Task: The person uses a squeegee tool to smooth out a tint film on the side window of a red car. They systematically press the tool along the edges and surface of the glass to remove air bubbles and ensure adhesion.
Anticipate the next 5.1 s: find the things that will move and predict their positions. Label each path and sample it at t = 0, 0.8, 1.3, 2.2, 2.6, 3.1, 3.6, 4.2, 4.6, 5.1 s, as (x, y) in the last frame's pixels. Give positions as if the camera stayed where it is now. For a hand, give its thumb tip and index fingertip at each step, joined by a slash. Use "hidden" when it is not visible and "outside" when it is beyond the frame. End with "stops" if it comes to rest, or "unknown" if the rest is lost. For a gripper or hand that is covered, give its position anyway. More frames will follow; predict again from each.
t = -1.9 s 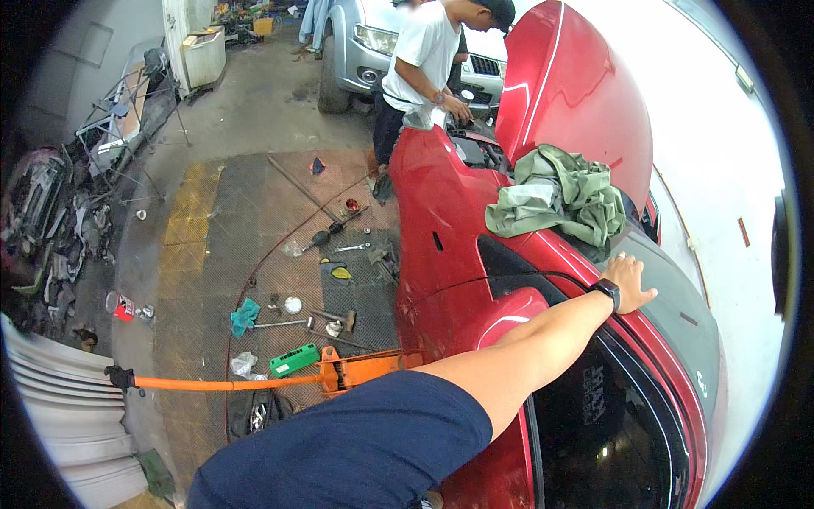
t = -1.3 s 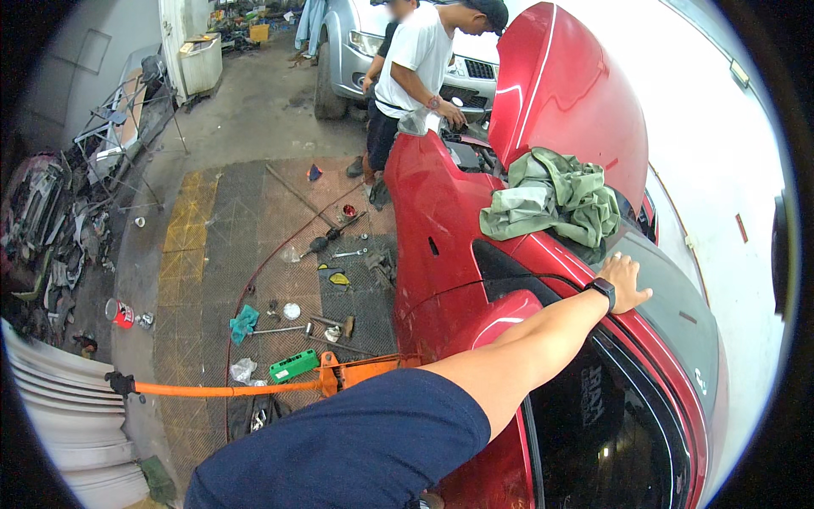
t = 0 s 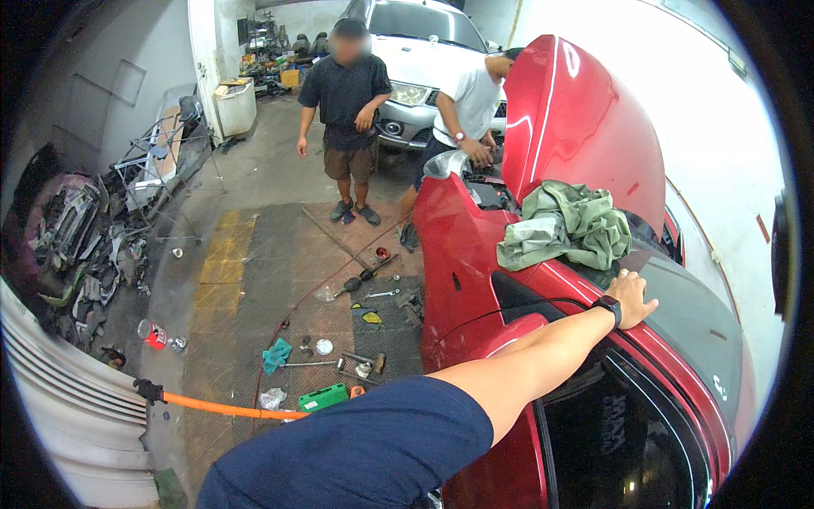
left hand: (654, 302)/(638, 297) (659, 305)/(643, 291) (653, 300)/(637, 281) (632, 261)/(625, 253) (621, 255)/(620, 249) (628, 264)/(625, 257) (631, 263)/(626, 255) (633, 267)/(630, 258) stops

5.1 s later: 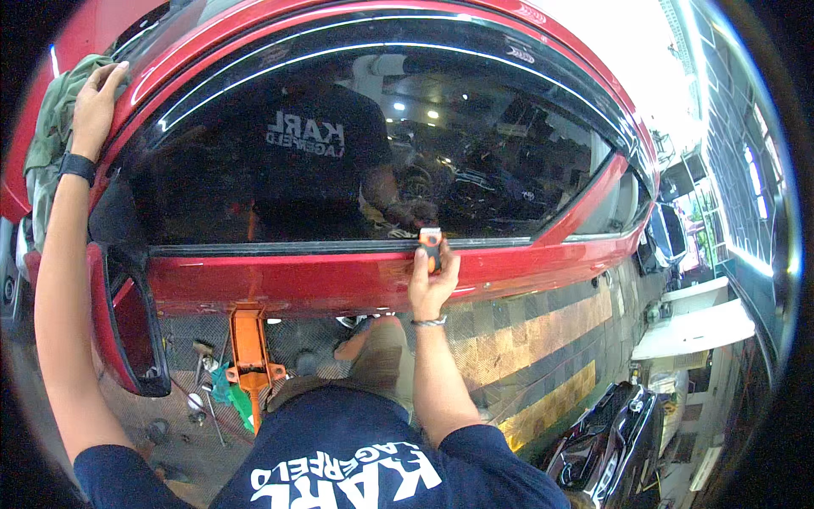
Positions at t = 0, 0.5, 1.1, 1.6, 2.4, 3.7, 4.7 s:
orange and gray scraper tool: (430, 248) (463, 162) (459, 132) (448, 135) (435, 105) (381, 103) (336, 250)
right hand: (421, 248)/(440, 241) (452, 165)/(475, 156) (448, 134)/(473, 127) (438, 133)/(464, 129) (424, 104)/(453, 102) (368, 103)/(402, 94) (326, 255)/(349, 236)

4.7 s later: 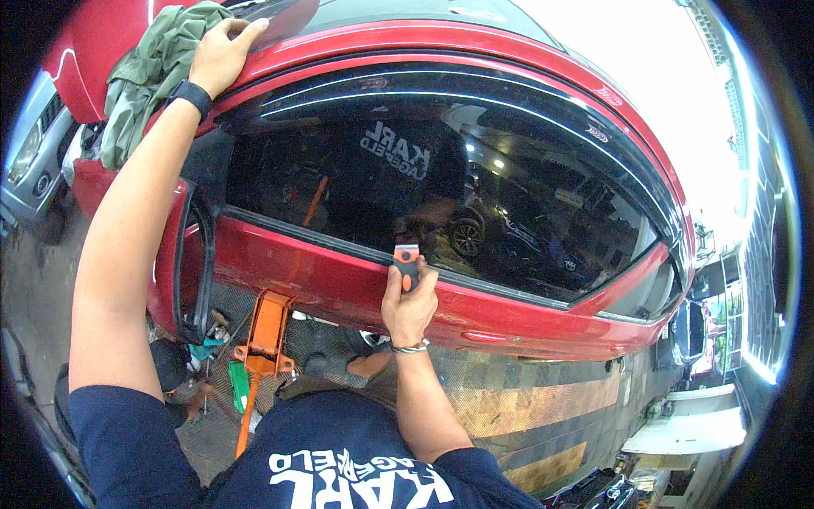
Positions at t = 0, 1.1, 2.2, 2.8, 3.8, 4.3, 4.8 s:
orange and gray scraper tool: (407, 266) (437, 256) (433, 143) (431, 141) (389, 251) (379, 209) (373, 141)
right hand: (397, 268)/(422, 257) (425, 261)/(441, 252) (442, 142)/(421, 157) (441, 135)/(419, 146) (392, 253)/(383, 252) (382, 213)/(374, 209) (378, 136)/(367, 146)

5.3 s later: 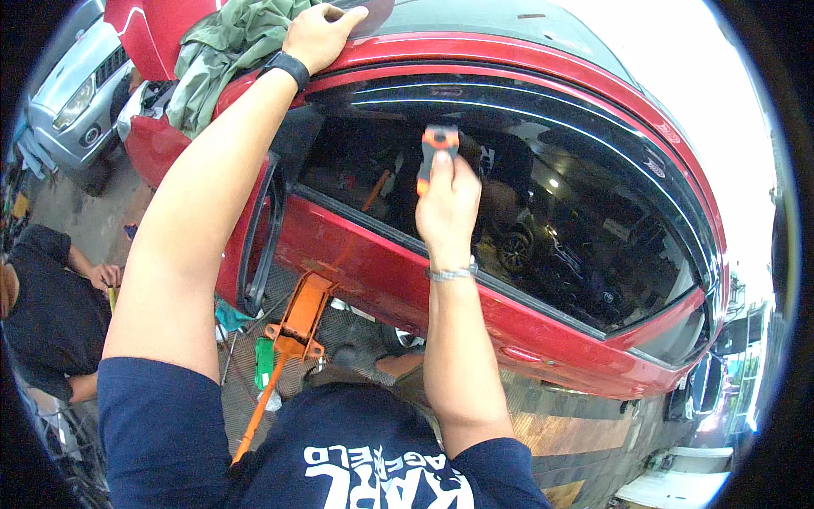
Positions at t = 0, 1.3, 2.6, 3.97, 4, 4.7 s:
orange and gray scraper tool: (438, 153) (399, 142) (350, 158) (458, 192) (447, 184) (350, 140)
right hand: (441, 156)/(429, 166) (404, 139)/(394, 159) (347, 164)/(343, 171) (452, 193)/(462, 203) (441, 186)/(452, 198) (346, 149)/(360, 163)

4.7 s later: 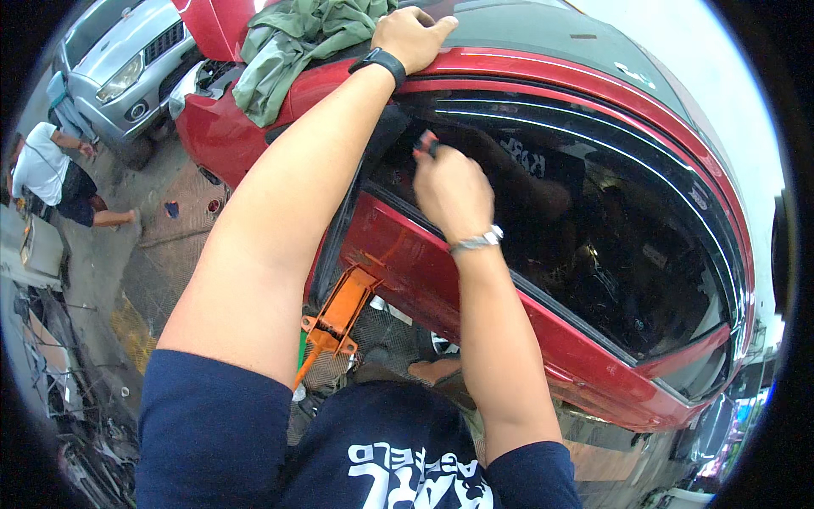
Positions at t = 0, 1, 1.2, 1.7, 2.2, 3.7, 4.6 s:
orange and gray scraper tool: (429, 145) (477, 229) (394, 177) (457, 226) (501, 209) (465, 194) (435, 167)
left hand: (455, 18)/(429, 25) (459, 20)/(434, 30) (453, 24)/(427, 26) (447, 21)/(420, 24) (448, 17)/(423, 26) (439, 20)/(416, 23) (438, 21)/(415, 24)
right hand: (425, 153)/(435, 169) (474, 239)/(483, 242) (394, 189)/(405, 193) (454, 239)/(464, 241) (494, 212)/(497, 212) (462, 198)/(459, 199) (432, 175)/(433, 179)

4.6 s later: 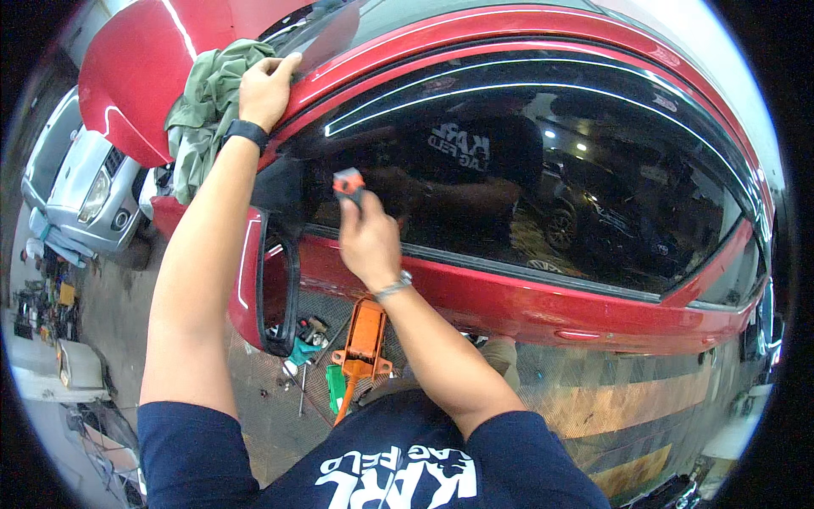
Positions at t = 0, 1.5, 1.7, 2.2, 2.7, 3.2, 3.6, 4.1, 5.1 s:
orange and gray scraper tool: (350, 191) (424, 201) (395, 148) (405, 157) (423, 199) (434, 190) (422, 185) (415, 192) (428, 155)
left hand: (298, 55)/(288, 65) (297, 56)/(287, 64) (300, 55)/(289, 64) (292, 59)/(283, 68) (283, 56)/(275, 57) (412, 228)/(393, 201) (429, 203)/(433, 205) (409, 197)/(422, 207) (423, 164)/(441, 180)
right hand: (347, 201)/(355, 201) (421, 209)/(423, 205) (390, 149)/(398, 154) (399, 170)/(403, 182) (430, 207)/(407, 202) (441, 201)/(419, 186) (433, 192)/(409, 193) unknown

